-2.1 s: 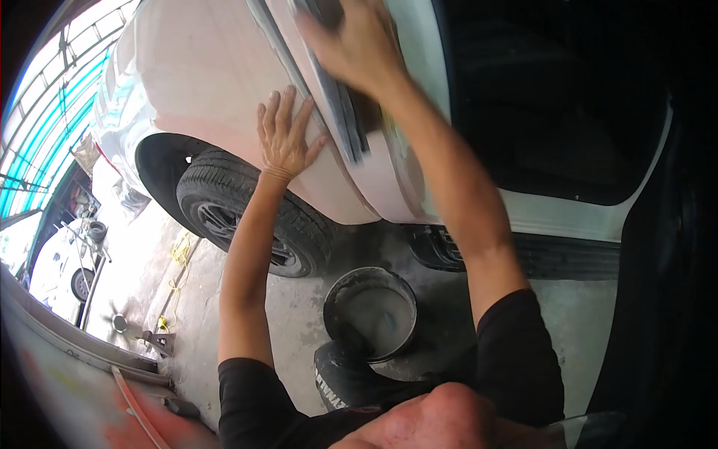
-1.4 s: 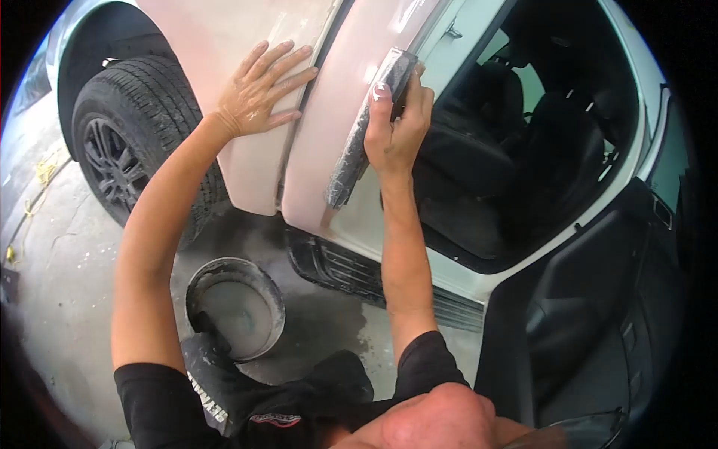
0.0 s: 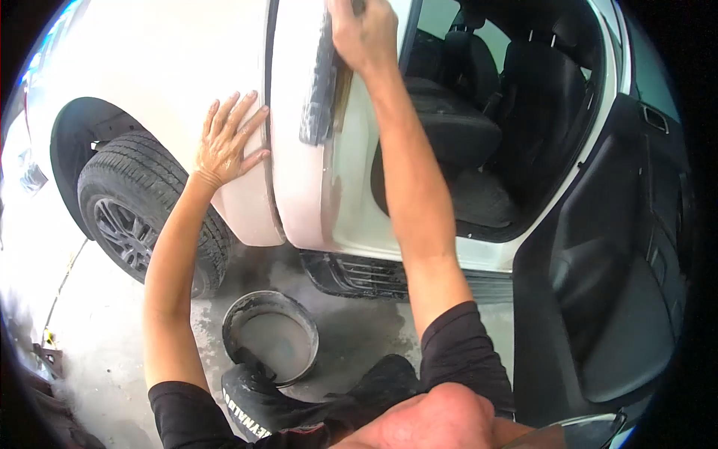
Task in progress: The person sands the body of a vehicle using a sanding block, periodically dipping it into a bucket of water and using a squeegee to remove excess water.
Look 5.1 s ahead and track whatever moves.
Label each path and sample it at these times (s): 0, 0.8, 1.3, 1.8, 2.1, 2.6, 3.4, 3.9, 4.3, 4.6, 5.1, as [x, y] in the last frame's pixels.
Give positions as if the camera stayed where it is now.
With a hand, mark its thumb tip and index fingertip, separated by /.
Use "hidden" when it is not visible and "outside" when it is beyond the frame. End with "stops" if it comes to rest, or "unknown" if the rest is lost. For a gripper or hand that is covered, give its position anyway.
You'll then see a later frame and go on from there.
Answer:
long dark sanding block: [325, 65] [324, 197] [318, 141] [314, 140] [322, 171] [320, 107] [320, 90] [332, 285] [310, 354] [309, 352] [397, 353]
left hand: [267, 151]/[268, 109] [270, 149]/[268, 108] [269, 149]/[270, 110] [268, 148]/[270, 110] [270, 149]/[268, 110] [267, 151]/[269, 110] [267, 151]/[267, 110] [279, 134]/[271, 95] [348, 8]/outside [332, 152]/[311, 116] [256, 352]/[251, 351]
right hand: [322, 16]/[340, 4] [309, 165]/[344, 123] [304, 111]/[350, 75] [305, 113]/[351, 78] [309, 141]/[348, 104] [322, 52]/[361, 31] [322, 31]/[353, 15] [322, 264]/[345, 228] [308, 330]/[306, 319] [310, 327]/[305, 320] [413, 327]/[394, 328]

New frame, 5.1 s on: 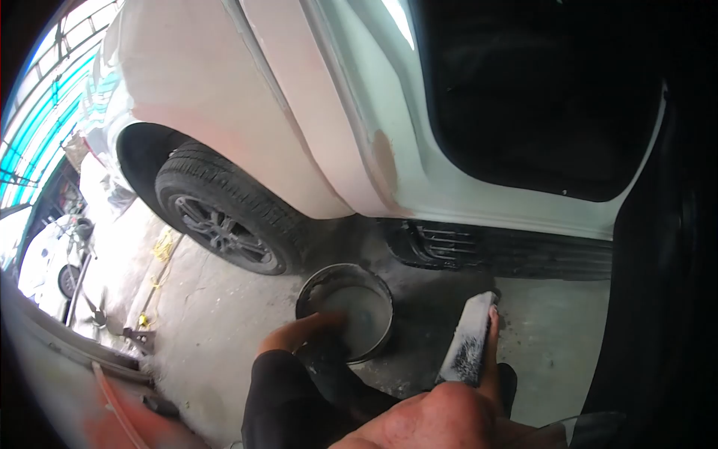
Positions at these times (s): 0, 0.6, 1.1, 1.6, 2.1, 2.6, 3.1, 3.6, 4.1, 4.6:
long dark sanding block: [469, 339] [451, 349] [431, 346] [426, 341] [375, 205] [352, 175] [357, 199] [358, 177] [355, 200] hidden
left hand: [336, 326]/[332, 325] [350, 241]/[343, 249] [314, 66]/[327, 57] [320, 96]/[331, 91] [299, 124]/[278, 68] [301, 122]/[286, 71] [289, 106]/[282, 69] [283, 106]/[284, 72] unknown
right hand: [492, 309]/[470, 309] [475, 315]/[456, 312] [452, 310]/[431, 308] [441, 308]/[435, 305] [369, 168]/[374, 158] [345, 128]/[352, 126] [354, 166]/[365, 154] [347, 143]/[360, 138] [349, 157]/[360, 141] unknown

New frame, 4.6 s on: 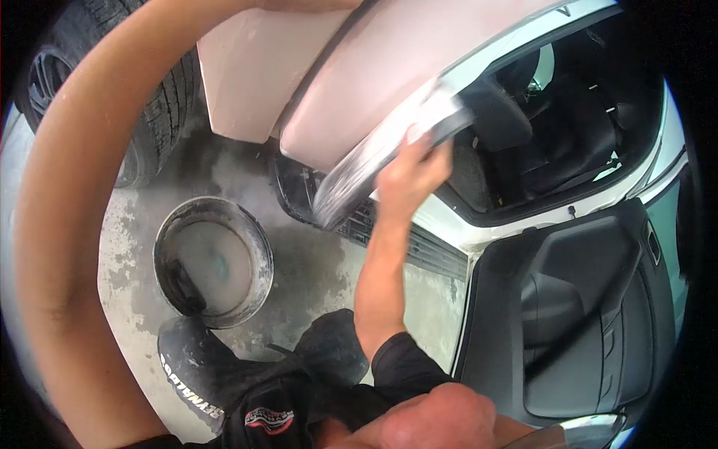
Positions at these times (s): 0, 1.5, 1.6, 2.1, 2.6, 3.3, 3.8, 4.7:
long dark sanding block: hidden [394, 193] [399, 180] [417, 165] [434, 140] [451, 139] [441, 156] [494, 103]

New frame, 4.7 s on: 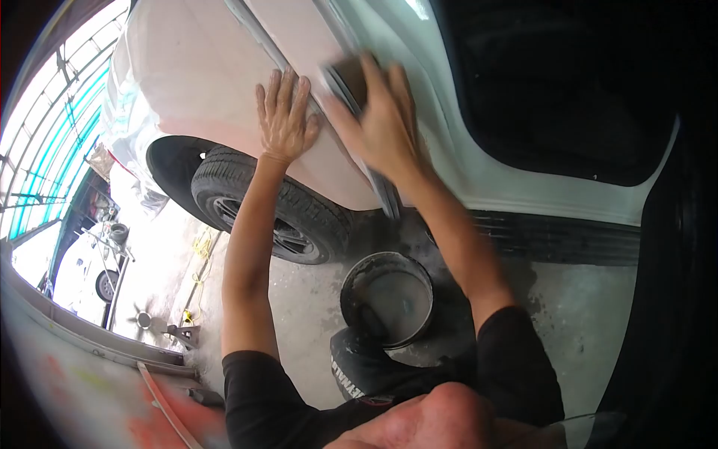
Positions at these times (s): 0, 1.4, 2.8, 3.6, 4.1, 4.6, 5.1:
long dark sanding block: [363, 132] [322, 46] [331, 51] [398, 181] [372, 132] [337, 73] [318, 49]
right hand: [321, 101]/[365, 55] outside outside [364, 156]/[393, 107] [334, 109]/[370, 59] [288, 34]/outside outside

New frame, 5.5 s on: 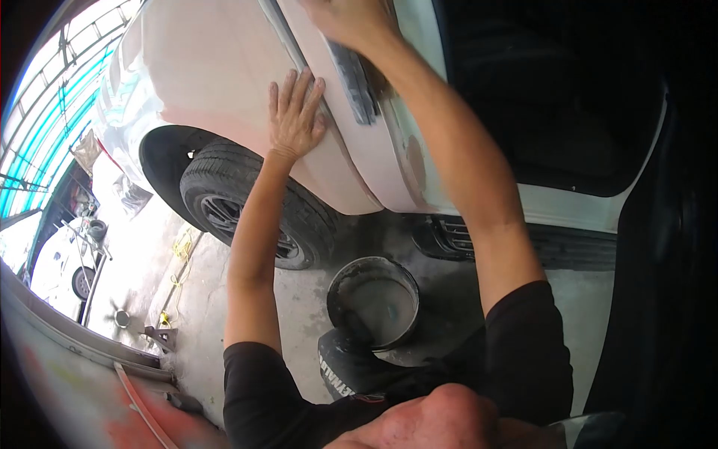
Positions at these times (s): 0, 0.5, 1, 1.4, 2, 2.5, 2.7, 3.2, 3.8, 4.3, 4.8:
long dark sanding block: [348, 54] [407, 213] [390, 156] [374, 128] [387, 151] [381, 136] [346, 63] [412, 293] [445, 318] [463, 336] [455, 331]
right hand: [303, 4]/outside [384, 196]/[413, 160] [371, 149]/[402, 111] [347, 112]/[388, 71] [354, 119]/[391, 76] [344, 94]/[378, 53] [302, 1]/outside [399, 265]/[409, 245] [453, 285]/[448, 284] [473, 306]/[467, 306] [463, 299]/[456, 300]

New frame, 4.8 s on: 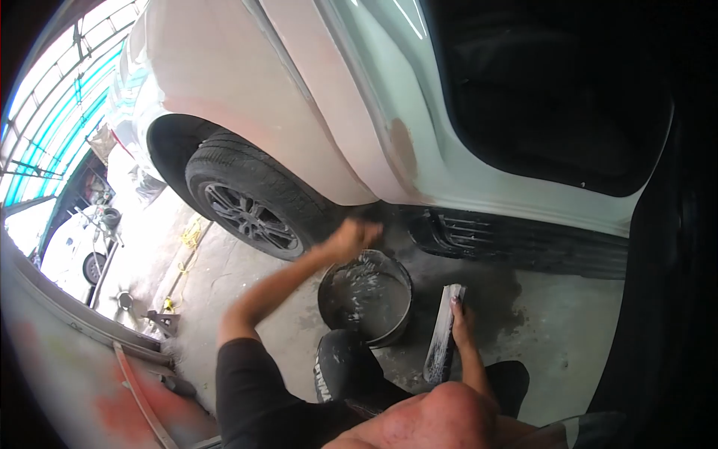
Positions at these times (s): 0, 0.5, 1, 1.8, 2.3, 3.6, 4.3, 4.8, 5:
long dark sanding block: [444, 333] [430, 327] [426, 325] [415, 239] [374, 167] [353, 110] [376, 160] [367, 146] [348, 100]
left hand: [376, 233]/[375, 233] [337, 100]/[359, 94] outside [330, 114]/[326, 82] [318, 110]/[308, 77] [309, 106]/[309, 76] stops
right hand: [455, 299]/[449, 300] [436, 289]/[431, 289] [433, 289]/[429, 291] [409, 205]/[413, 190] [350, 133]/[377, 100] [323, 83]/[345, 55] [355, 146]/[384, 109] [341, 119]/[370, 85] [318, 80]/[355, 44]

